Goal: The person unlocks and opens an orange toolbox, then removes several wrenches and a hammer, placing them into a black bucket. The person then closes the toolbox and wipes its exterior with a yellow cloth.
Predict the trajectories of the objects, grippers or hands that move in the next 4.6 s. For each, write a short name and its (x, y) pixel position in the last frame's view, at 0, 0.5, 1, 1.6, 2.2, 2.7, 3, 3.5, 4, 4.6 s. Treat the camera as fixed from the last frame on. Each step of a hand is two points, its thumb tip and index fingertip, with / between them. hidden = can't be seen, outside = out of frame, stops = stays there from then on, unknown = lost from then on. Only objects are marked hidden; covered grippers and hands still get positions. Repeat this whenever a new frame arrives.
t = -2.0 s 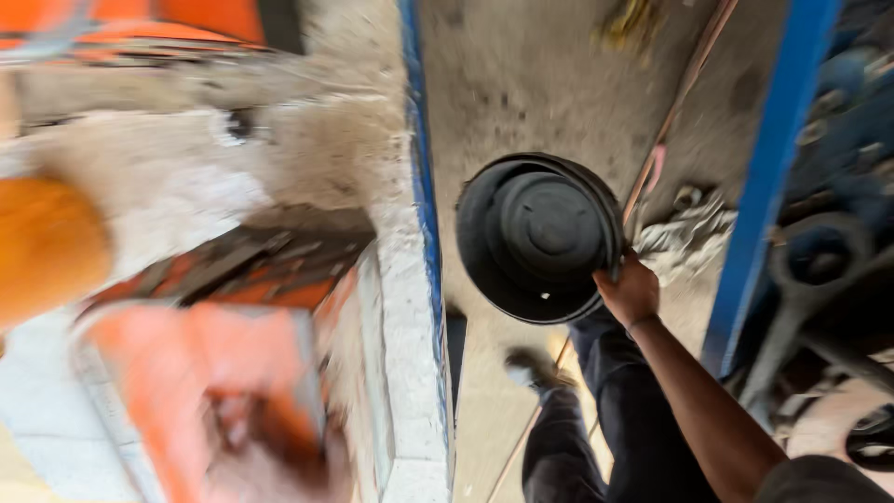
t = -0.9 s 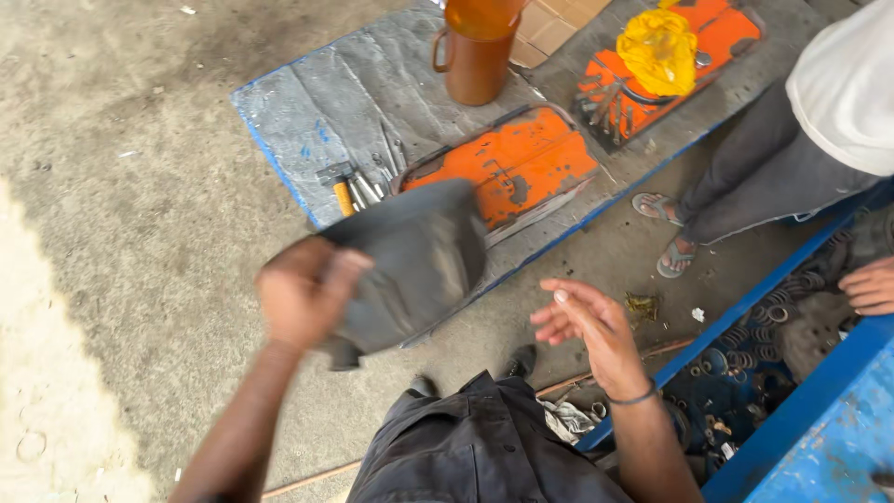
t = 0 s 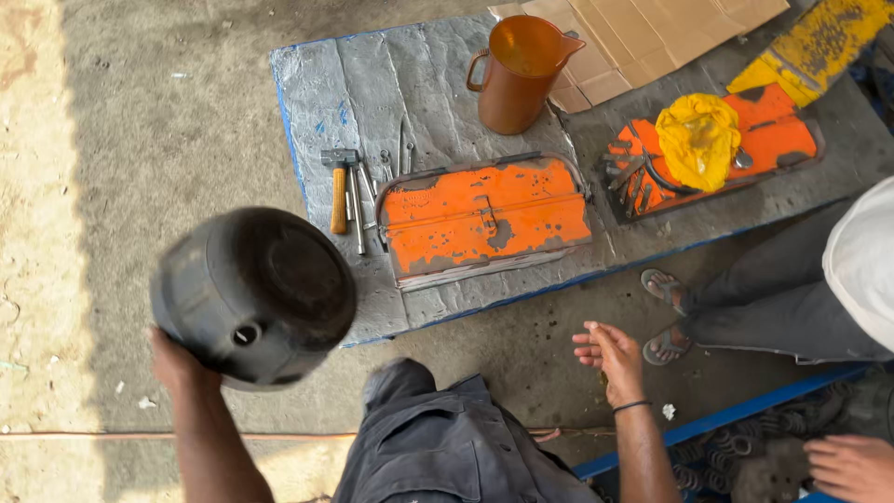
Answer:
black bucket: (254, 296) (297, 98) (317, 74) (309, 130) stops
yellow cloth: (697, 140) (697, 140) (697, 140) (697, 140) (606, 126) (465, 148) (445, 153) (437, 145) (446, 143) (448, 139)
bunch of wrenches and long tools: (377, 182) (377, 182) (377, 182) (377, 182) (377, 182) (377, 182) (377, 182) (332, 205) (350, 201) (360, 199)
left hand: (147, 329)/(174, 320) (315, 105)/(281, 92) (343, 146)/(342, 140) (301, 251)/(294, 256) (309, 320)/(308, 331) (352, 268)/(311, 279) (371, 273)/(316, 270) (381, 268)/(324, 257) (384, 270)/(351, 250) (377, 259)/(367, 256)
right hand: (595, 330)/(586, 328) (595, 336)/(584, 338) (611, 348)/(602, 357) (640, 199)/(666, 186) (624, 164)/(617, 174) (515, 208)/(532, 219) stops

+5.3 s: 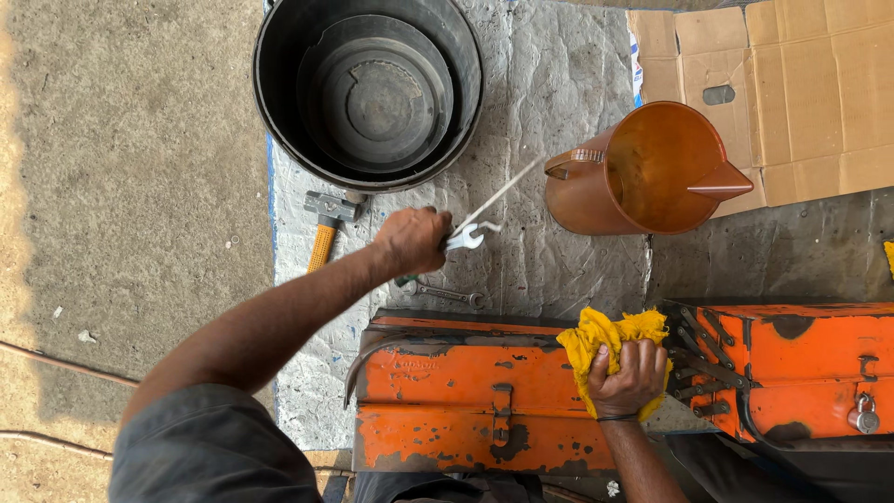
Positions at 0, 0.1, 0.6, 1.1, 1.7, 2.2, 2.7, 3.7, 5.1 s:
yellow cloth: (609, 349) (610, 349) (608, 349) (608, 346) (613, 345) (615, 345) (621, 360) outside (337, 454)
bunch of wrenches and long tools: (458, 235) (459, 190) (431, 59) (398, 103) (365, 106) stops
small combination wrench: (447, 293) (447, 293) (447, 293) (447, 293) (453, 290) (468, 219) hidden hidden hidden
left hand: (430, 243)/(435, 237) (427, 205)/(435, 198) (406, 93)/(423, 52) (375, 115)/(369, 90) (428, 279)/(446, 270) (430, 230)/(425, 222) (362, 204)/(353, 202) (290, 487)/(286, 467) (332, 431)/(320, 419)
right hand: (606, 343)/(619, 357) (607, 342)/(620, 354) (604, 343)/(617, 355) (604, 336)/(617, 349) (609, 336)/(622, 351) (611, 339)/(624, 353) (617, 345)/(630, 357) (509, 361)/(533, 334) (525, 384)/(549, 374)

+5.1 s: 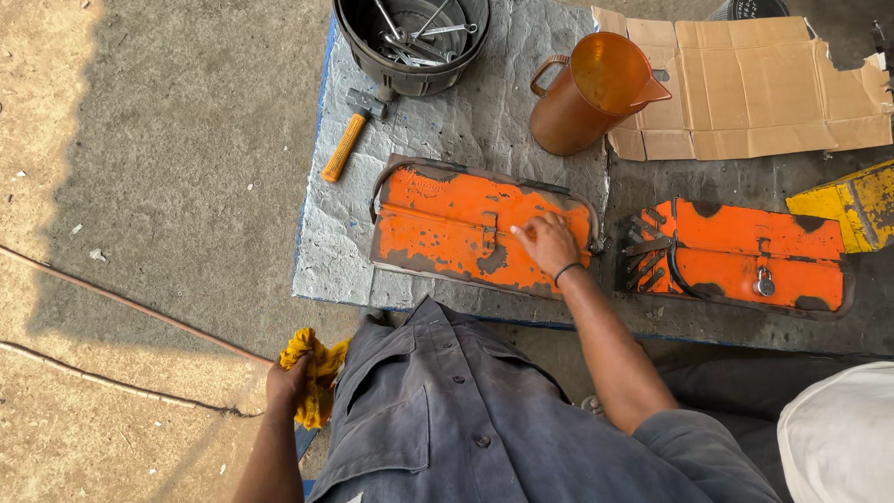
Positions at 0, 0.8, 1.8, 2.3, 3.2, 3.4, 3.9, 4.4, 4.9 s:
yellow cloth: (314, 373) (311, 391) (319, 386) (315, 380) (316, 312) (341, 221) (386, 197) stops
orange toolbox: (483, 229) (483, 229) (471, 250) (478, 246) (478, 233) (484, 215) stops
left hand: (313, 351)/(299, 350) (306, 371)/(293, 372) (315, 369)/(302, 369) (315, 363)/(301, 363) (314, 309)/(297, 302) (350, 246)/(327, 229) (392, 221)/(374, 191) stops
right hand: (511, 226)/(527, 228) (509, 252)/(524, 246) (507, 237)/(518, 221) (540, 265)/(554, 262) (549, 230)/(554, 232) (545, 233)/(549, 235) (536, 226)/(541, 230) (521, 215)/(524, 220) (526, 216)/(524, 210)

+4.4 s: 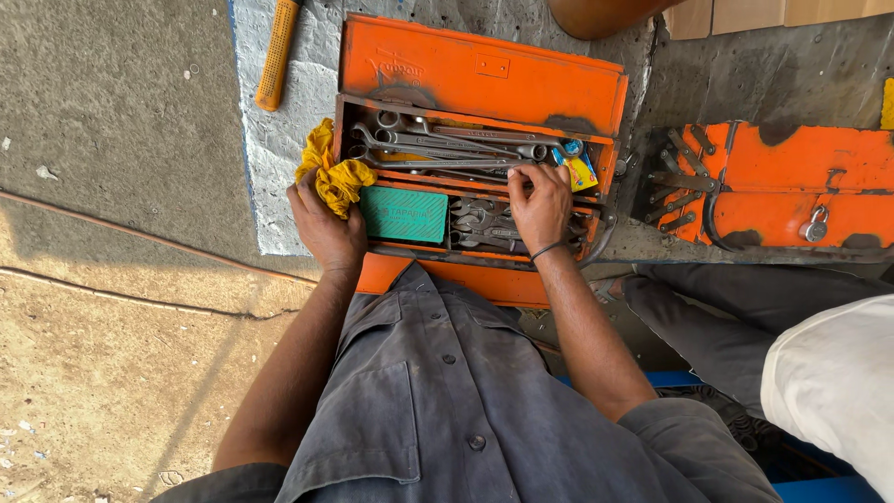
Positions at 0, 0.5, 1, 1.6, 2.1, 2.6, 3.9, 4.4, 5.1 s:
pair of steel wrenches: hidden hidden hidden hidden hidden (502, 169) (632, 220) (569, 225) (530, 215)
left hand: (348, 201)/(316, 168) (344, 202)/(314, 168) (339, 212)/(312, 176) (337, 209)/(308, 172) (343, 204)/(311, 174) (351, 196)/(312, 167) (348, 184)/(316, 157) stops
right hand: (512, 172)/(516, 176) (516, 176)/(515, 166) (533, 183)/(519, 166) (540, 177)/(531, 179) (532, 187)/(535, 175) (555, 176)/(541, 167) (812, 210)/(764, 208) (560, 225)/(561, 207) (512, 234)/(505, 213)

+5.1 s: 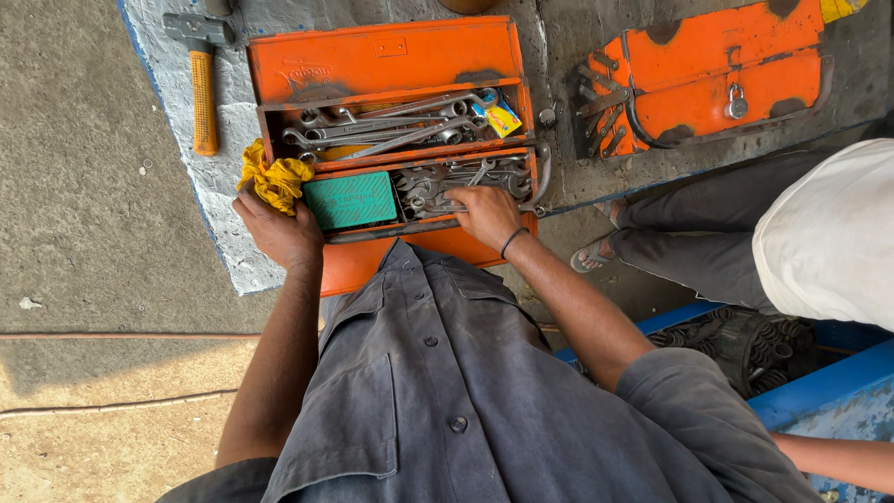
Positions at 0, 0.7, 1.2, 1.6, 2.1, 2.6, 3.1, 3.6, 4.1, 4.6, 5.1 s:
yellow cloth: (275, 176) (278, 177) (274, 177) (262, 176) (266, 163) (275, 156) (250, 267) (323, 213) (340, 190) (347, 111) (312, 177)
orange toolbox: (397, 154) (397, 154) (397, 154) (397, 154) (397, 154) (397, 154) (411, 143) (411, 142) (415, 134) (431, 91) (406, 104)
pair of steel wrenches: (475, 182) (499, 181) (480, 93) (392, 137) hidden hidden hidden hidden hidden hidden hidden
left hand: (295, 197)/(254, 178) (299, 200)/(256, 180) (297, 199)/(253, 180) (288, 200)/(242, 177) (292, 190)/(248, 163) (298, 179)/(257, 155) (224, 259)/(204, 254) (343, 239)/(348, 204) (336, 185)/(340, 168) (343, 125)/(349, 80) (324, 189)/(312, 163)
right hand: (465, 204)/(453, 188) (479, 181)/(475, 167) (471, 89)/(470, 94) (369, 109)/(356, 106) outside (436, 216)/(447, 196) (434, 279)/(444, 253) (443, 256)/(444, 243) (448, 246)/(454, 238) (460, 173)/(479, 151) (479, 176)/(485, 166)

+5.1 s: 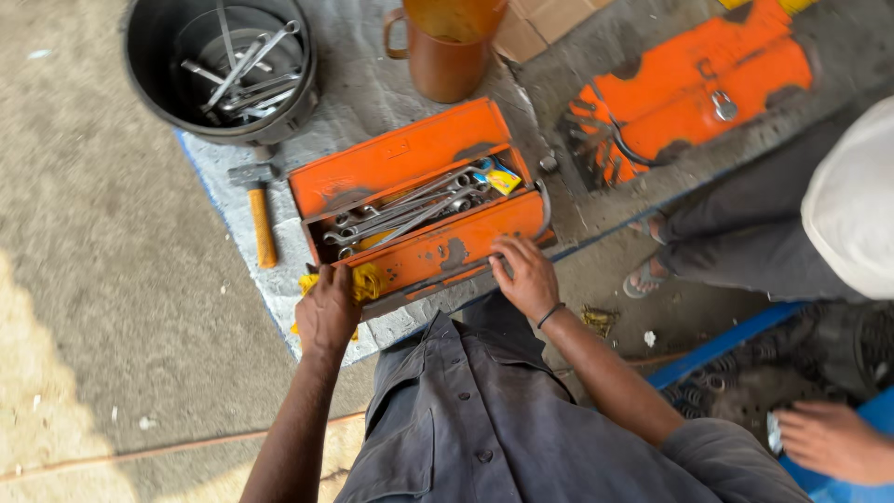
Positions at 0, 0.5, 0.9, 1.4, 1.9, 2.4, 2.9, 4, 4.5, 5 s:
yellow cloth: (346, 286) (292, 375) (401, 404) (456, 404) (468, 409) (486, 432) (495, 434) (500, 436) stops
orange toolbox: (416, 210) (435, 252) (434, 275) (432, 273) (433, 274) (448, 301) (455, 309) (459, 312) stops
file with purple handle: hidden hidden hidden hidden hidden (510, 318) (514, 309) (523, 269) (534, 273) (505, 310)
left hand: (358, 294)/(345, 275) (289, 364)/(253, 375) (405, 401)/(380, 389) (450, 388)/(432, 382) (464, 394)/(450, 387) (461, 400)/(449, 400) (468, 395)/(466, 399) (474, 396)/(467, 403) stops
right hand: (491, 259)/(495, 248) (499, 291)/(498, 280) (483, 304)/(484, 283) (493, 310)/(502, 290) (483, 297)/(507, 282) (536, 310)/(544, 307) (533, 308)/(523, 283) (535, 275)/(536, 268) (550, 284)/(549, 279) (524, 306)/(522, 298)

